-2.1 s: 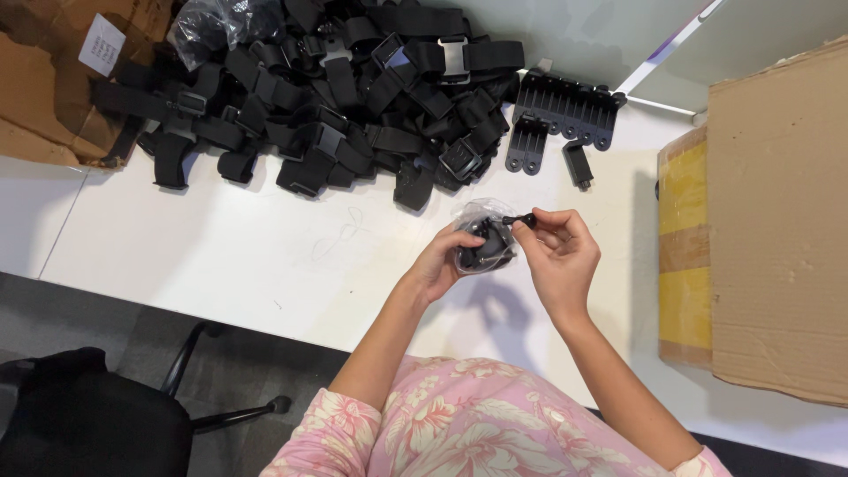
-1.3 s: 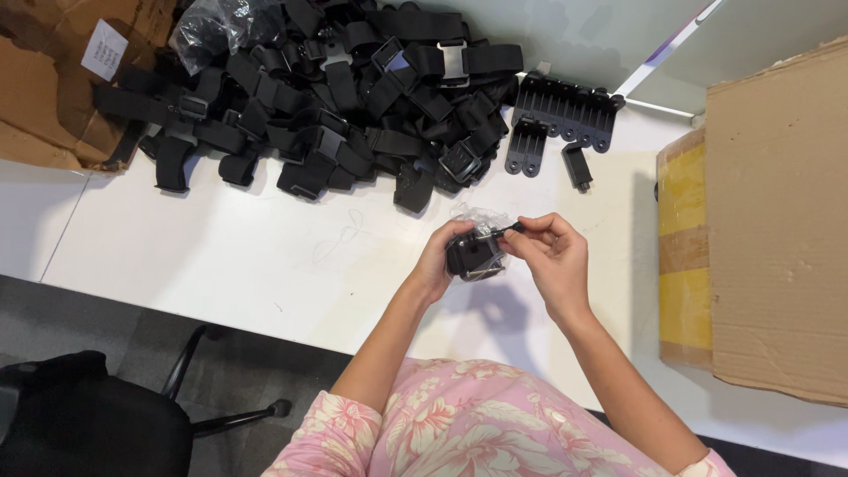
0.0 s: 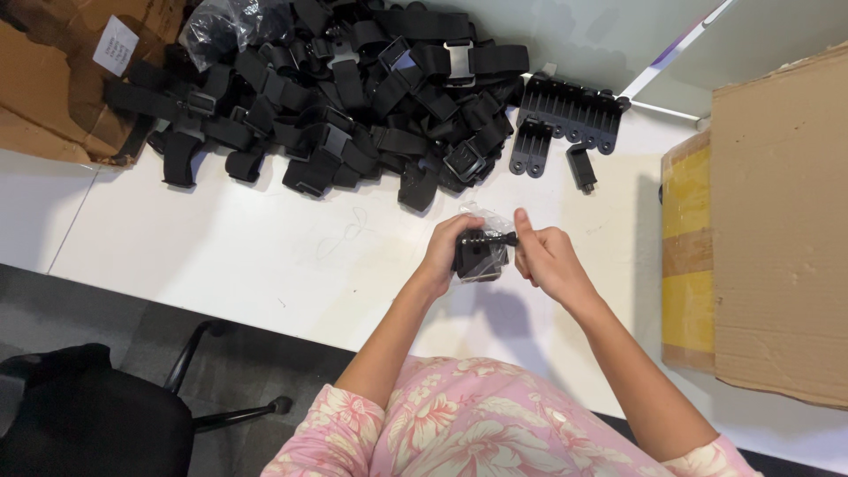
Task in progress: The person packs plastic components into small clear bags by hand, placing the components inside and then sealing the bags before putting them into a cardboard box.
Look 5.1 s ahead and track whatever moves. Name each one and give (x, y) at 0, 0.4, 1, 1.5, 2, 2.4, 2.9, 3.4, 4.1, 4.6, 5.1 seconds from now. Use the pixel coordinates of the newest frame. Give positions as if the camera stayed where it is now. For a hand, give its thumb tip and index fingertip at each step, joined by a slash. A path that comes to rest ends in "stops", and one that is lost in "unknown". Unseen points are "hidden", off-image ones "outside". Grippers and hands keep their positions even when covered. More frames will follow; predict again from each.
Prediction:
right hand: (520, 211)/(532, 272) (511, 234)/(512, 220) (509, 228)/(506, 237) (512, 239)/(512, 239) (515, 223)/(517, 254) (511, 227)/(517, 241) (519, 228)/(515, 238) (516, 225)/(513, 255) (514, 223)/(511, 251) (511, 230)/(505, 234) (514, 228)/(509, 246)

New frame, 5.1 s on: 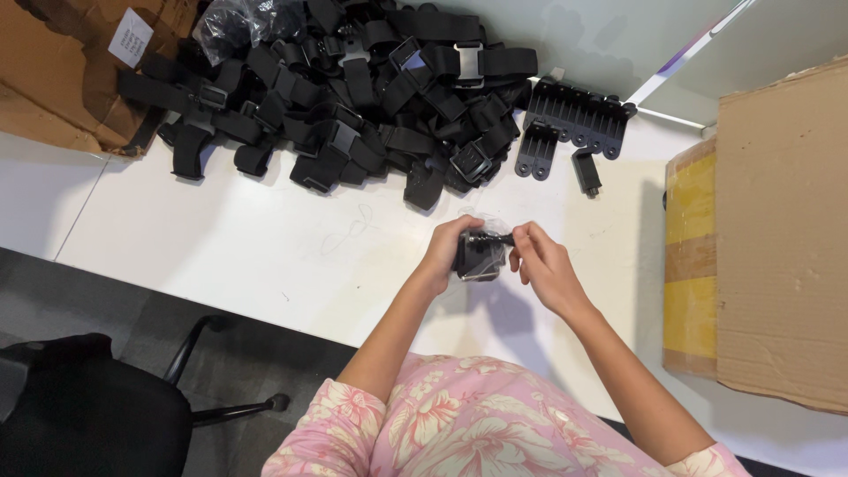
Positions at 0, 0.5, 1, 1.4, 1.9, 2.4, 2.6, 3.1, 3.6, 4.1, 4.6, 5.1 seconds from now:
small clear bag with black mount parts: (482, 250) (477, 249) (477, 246) (475, 245) (478, 247) (485, 245) (488, 247) (491, 247) (489, 245) (507, 255) (528, 245) (553, 230)
left hand: (475, 219)/(484, 230) (478, 224)/(481, 227) (484, 226)/(481, 226) (481, 225)/(474, 223) (482, 227)/(454, 212) (467, 231)/(477, 215) (463, 236)/(464, 228) (476, 227)/(466, 237) (458, 240)/(461, 232) (472, 237)/(454, 230) (494, 218)/(477, 218) (500, 223)/(493, 213)
right hand: (520, 232)/(514, 250) (515, 235)/(512, 266) (512, 236)/(520, 270) (511, 230)/(523, 267) (505, 244)/(497, 265) (496, 260)/(507, 260) (518, 253)/(521, 255) (520, 245)/(513, 241) (535, 246)/(518, 242) (560, 270)/(554, 262) (577, 247)/(568, 231) (612, 207)/(611, 199)

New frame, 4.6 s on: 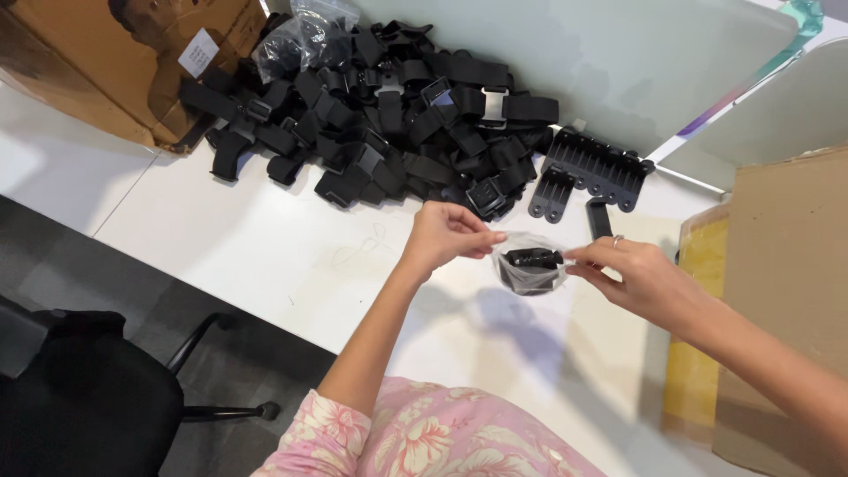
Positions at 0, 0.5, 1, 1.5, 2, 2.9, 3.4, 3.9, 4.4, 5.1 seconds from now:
small clear bag with black mount parts: (530, 265) (555, 254) (555, 258) (555, 256) (557, 268) (556, 262) (568, 260) (554, 270) (556, 278) (555, 281)
left hand: (501, 237)/(486, 236) (506, 242)/(501, 232) (510, 237)/(504, 230) (517, 237)/(513, 230) (522, 254)/(529, 245) (524, 242)/(518, 236) (528, 248)/(522, 238) (533, 257)/(530, 249) (542, 269)/(536, 260) (546, 272)/(538, 266)
right hand: (575, 272)/(569, 256) (612, 239)/(613, 232) (606, 251)/(622, 245) (605, 248)/(607, 239) (611, 252)/(605, 247) (594, 256)/(600, 251) (601, 252)/(595, 244) (591, 276)/(589, 262) (587, 270)/(595, 262) (582, 272)/(584, 265)

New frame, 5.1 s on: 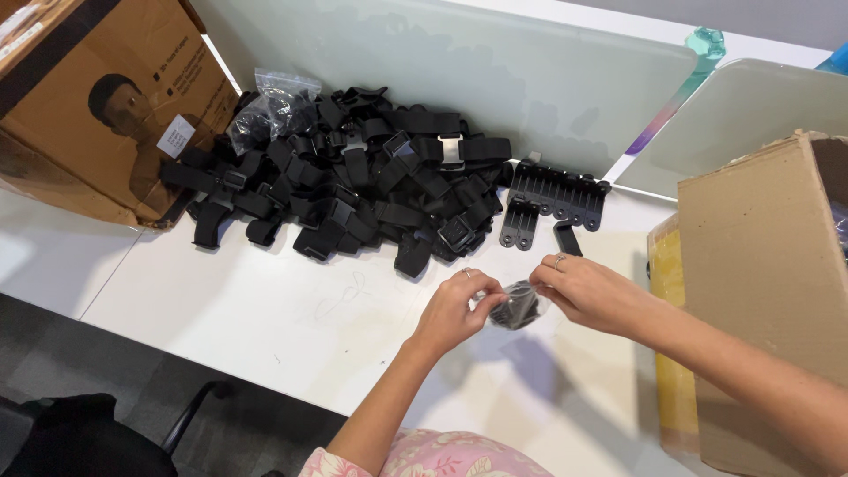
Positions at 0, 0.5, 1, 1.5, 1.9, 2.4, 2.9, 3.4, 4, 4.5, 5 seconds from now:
small clear bag with black mount parts: (515, 306) (515, 303) (513, 304) (516, 306) (516, 308) (517, 308) (501, 295) (422, 263) (290, 219) (232, 158) (232, 158)
left hand: (506, 298)/(497, 294) (505, 298)/(505, 287) (512, 297)/(511, 292) (515, 297)/(513, 290) (510, 296)/(510, 289) (512, 300)/(508, 295) (498, 275)/(492, 276) (403, 246)/(385, 267) (311, 231)/(273, 211) (287, 193)/(260, 174) (398, 175)/(380, 140)
right hand: (539, 294)/(540, 287) (532, 300)/(536, 292) (533, 305)/(531, 290) (534, 295)/(529, 289) (529, 311)/(526, 296) (538, 305)/(525, 293) (516, 291)/(522, 278) (420, 255)/(434, 243) (339, 209)/(329, 215) (419, 198)/(412, 200) (515, 239)/(506, 201)

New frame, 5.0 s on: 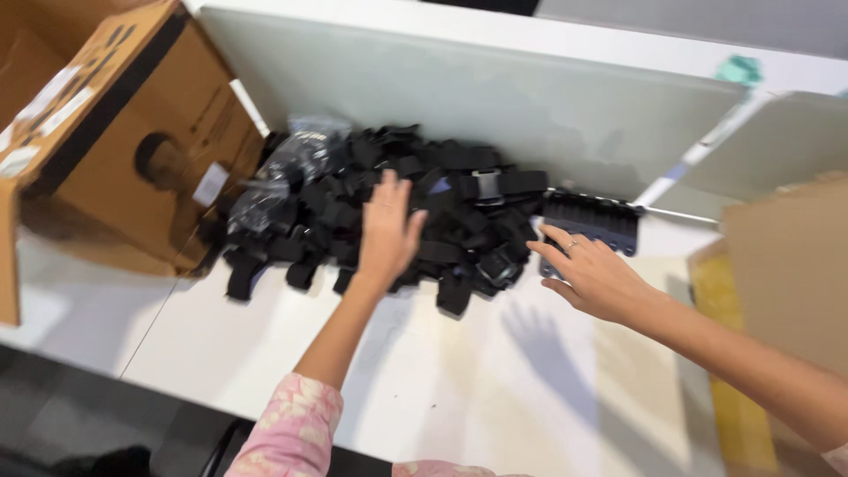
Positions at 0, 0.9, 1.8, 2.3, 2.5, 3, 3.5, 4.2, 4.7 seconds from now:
left hand: (422, 215)/(403, 181) outside outside outside outside outside outside outside outside
right hand: (545, 284)/(535, 245) outside outside outside outside outside outside outside outside

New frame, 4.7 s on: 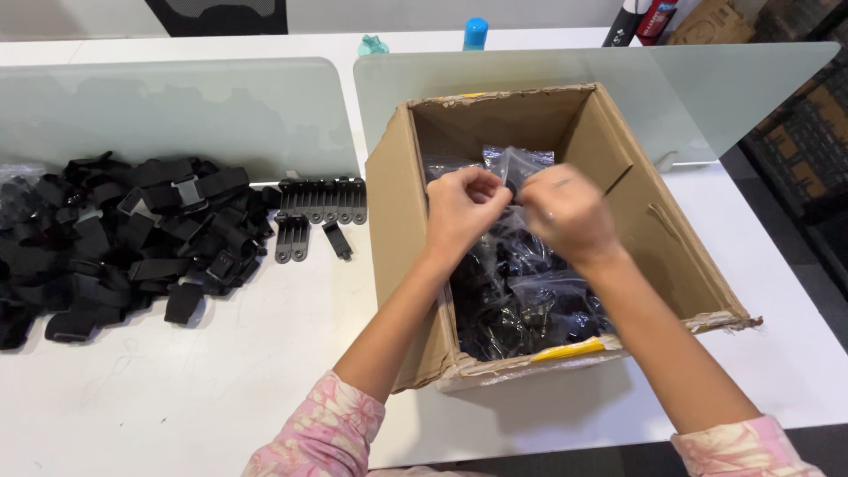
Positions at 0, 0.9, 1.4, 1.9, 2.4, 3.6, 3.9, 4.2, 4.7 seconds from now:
clear zip bag with black strap: (514, 215) (523, 155) (534, 163) (528, 163) (516, 171) (311, 200) (227, 245) (200, 267) (214, 291)
left hand: (501, 187)/(496, 180) (482, 154)/(497, 171) (475, 156)/(487, 151) (458, 146)/(477, 154) (491, 156)/(495, 168) (317, 187)/(348, 194) (242, 249)/(299, 259) (205, 270)/(223, 260) (219, 293)/(220, 288)
right hand: (531, 201)/(528, 198) (532, 194)/(549, 140) (538, 210)/(547, 159) (581, 166)/(561, 147) (555, 186)/(545, 129) (407, 186)/(383, 167) (286, 212)/(285, 205) (268, 227)/(280, 228) (280, 271)/(280, 267)

